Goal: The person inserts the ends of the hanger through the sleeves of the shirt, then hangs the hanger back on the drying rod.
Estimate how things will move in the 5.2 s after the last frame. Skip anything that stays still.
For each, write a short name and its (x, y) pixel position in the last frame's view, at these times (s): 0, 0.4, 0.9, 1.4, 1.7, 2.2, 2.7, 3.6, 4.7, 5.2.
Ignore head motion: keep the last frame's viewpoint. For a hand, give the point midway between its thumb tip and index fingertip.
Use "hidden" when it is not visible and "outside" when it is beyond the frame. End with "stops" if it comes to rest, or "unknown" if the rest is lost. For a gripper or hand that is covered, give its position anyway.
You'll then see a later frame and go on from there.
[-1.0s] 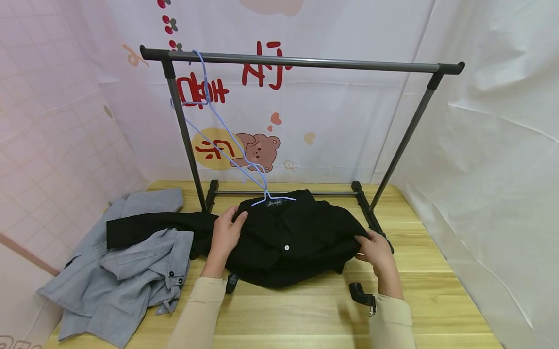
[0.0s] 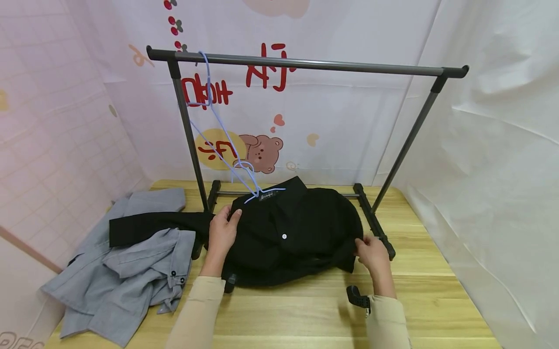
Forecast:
black button-up shirt: (286, 237) (288, 240) (291, 249) (291, 253) (292, 256) (295, 256) (306, 250) (319, 236) (327, 230) (326, 231)
light blue wire hanger: (259, 191) (260, 192) (277, 205) (284, 214) (293, 218) (298, 219) (336, 212) (377, 207) (402, 214) (399, 215)
left hand: (238, 210) (240, 211) (253, 216) (259, 220) (267, 222) (272, 222) (254, 222) (224, 226) (207, 195) (270, 222)
right hand: (359, 243) (399, 222) (362, 216) (329, 232) (324, 239) (330, 243) (359, 239) (389, 243) (407, 251) (404, 248)

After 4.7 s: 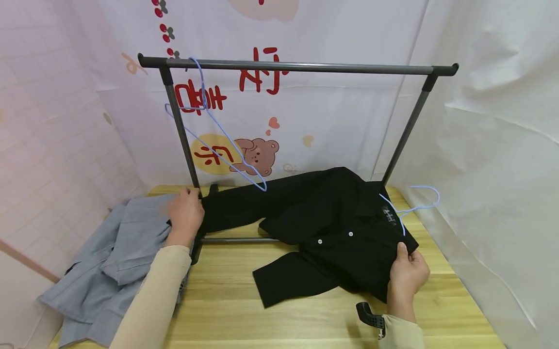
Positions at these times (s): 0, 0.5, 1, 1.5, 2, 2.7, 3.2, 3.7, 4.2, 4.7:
black button-up shirt: (323, 231) (323, 232) (317, 233) (316, 233) (315, 235) (315, 235) (316, 236) (309, 235) stops
left hand: (203, 199) (267, 224) (242, 201) (234, 203) (219, 220) (227, 221) (232, 218) (213, 183) (220, 202) (252, 267)
right hand: (403, 250) (401, 247) (396, 247) (393, 247) (390, 248) (390, 248) (391, 248) (392, 251) (389, 248) (388, 247)

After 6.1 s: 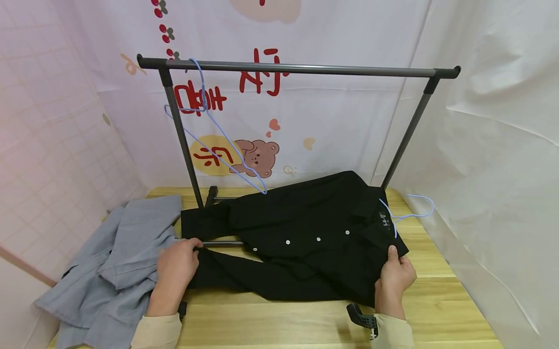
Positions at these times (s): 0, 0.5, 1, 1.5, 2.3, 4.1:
black button-up shirt: (312, 242) (316, 241) (315, 241) (316, 241) (309, 240) (302, 236)
left hand: (198, 249) (197, 261) (245, 239) (260, 235) (244, 213) unknown

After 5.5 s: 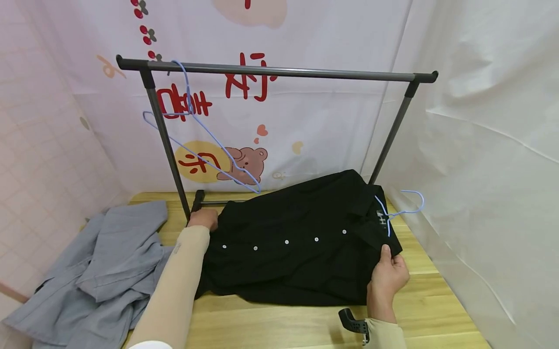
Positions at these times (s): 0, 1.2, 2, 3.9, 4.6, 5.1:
black button-up shirt: (297, 244) (291, 255) stops
light blue wire hanger: (390, 216) (392, 230) (391, 229) (401, 232) (400, 227) (401, 227)
left hand: (213, 225) (222, 205) (243, 231) (183, 239) (186, 276) (184, 298)
right hand: (386, 249) (386, 266) (387, 264) (395, 268) stops

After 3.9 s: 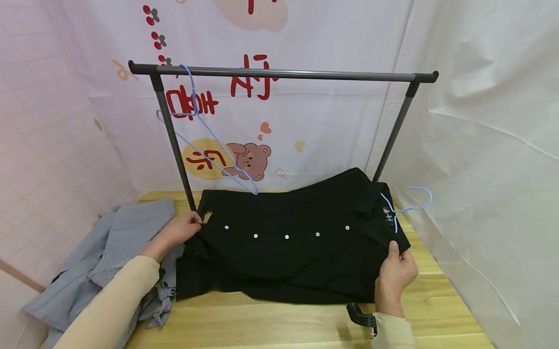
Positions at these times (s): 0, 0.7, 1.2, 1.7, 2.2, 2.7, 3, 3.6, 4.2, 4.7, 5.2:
light blue wire hanger: (397, 213) (396, 209) (397, 209) (399, 202) (396, 204) (396, 206) (396, 205) (395, 205) (394, 204) (387, 197) (375, 186)
left hand: (198, 229) (204, 262) (203, 282) (199, 297) (198, 257) (206, 230) (207, 220) (194, 247) (184, 174) stops
right hand: (393, 246) (394, 243) (394, 243) (397, 237) (394, 237) (392, 239) (392, 237) (392, 236) (393, 239) (394, 234) (387, 220)

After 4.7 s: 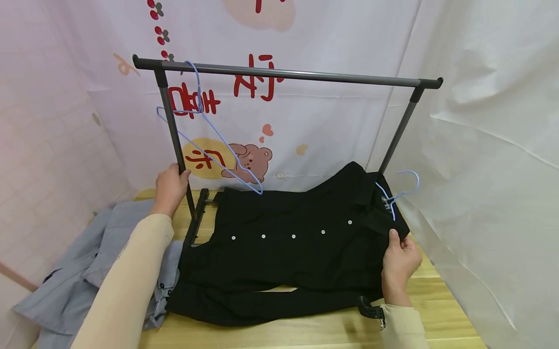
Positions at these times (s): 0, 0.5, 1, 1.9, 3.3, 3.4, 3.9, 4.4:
black button-up shirt: (300, 241) (299, 244) (313, 239) (350, 226) (361, 230) stops
light blue wire hanger: (390, 201) (379, 190) (390, 161) (423, 118) (406, 123) stops
right hand: (396, 238) (390, 224) (408, 194) (451, 150) (433, 153) (435, 151) (426, 144) (339, 185)

